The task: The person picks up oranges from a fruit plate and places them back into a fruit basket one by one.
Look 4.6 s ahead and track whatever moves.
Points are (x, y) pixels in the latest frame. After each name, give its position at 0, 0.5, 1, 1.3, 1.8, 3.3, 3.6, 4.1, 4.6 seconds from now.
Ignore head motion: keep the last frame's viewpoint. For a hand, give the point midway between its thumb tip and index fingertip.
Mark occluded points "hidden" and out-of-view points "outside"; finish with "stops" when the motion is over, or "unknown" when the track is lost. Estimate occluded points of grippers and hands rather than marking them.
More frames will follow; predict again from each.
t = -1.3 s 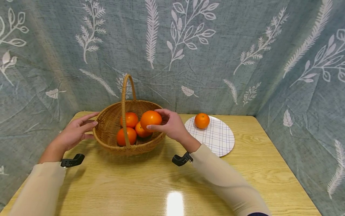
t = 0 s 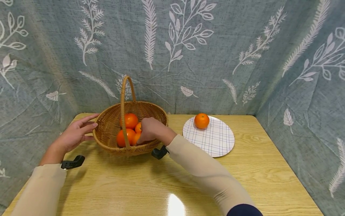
orange: (202, 121) (202, 121) (202, 121) (202, 121) (202, 121) (200, 120) (193, 115) (175, 107) (149, 104)
right hand: (135, 139) (135, 138) (141, 121) (155, 114) (186, 106) (190, 116) (184, 112) (167, 105) (143, 102)

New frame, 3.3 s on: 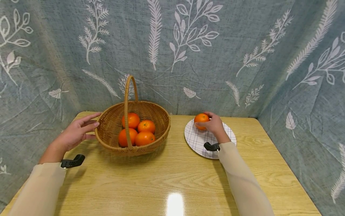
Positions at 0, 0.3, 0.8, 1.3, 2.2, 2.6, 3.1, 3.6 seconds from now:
orange: (202, 121) (196, 117) (179, 109) (153, 105) (118, 116) (115, 121) (114, 124) (113, 127)
right hand: (192, 117) (186, 113) (170, 106) (146, 102) (113, 114) (109, 118) (107, 122) (111, 122)

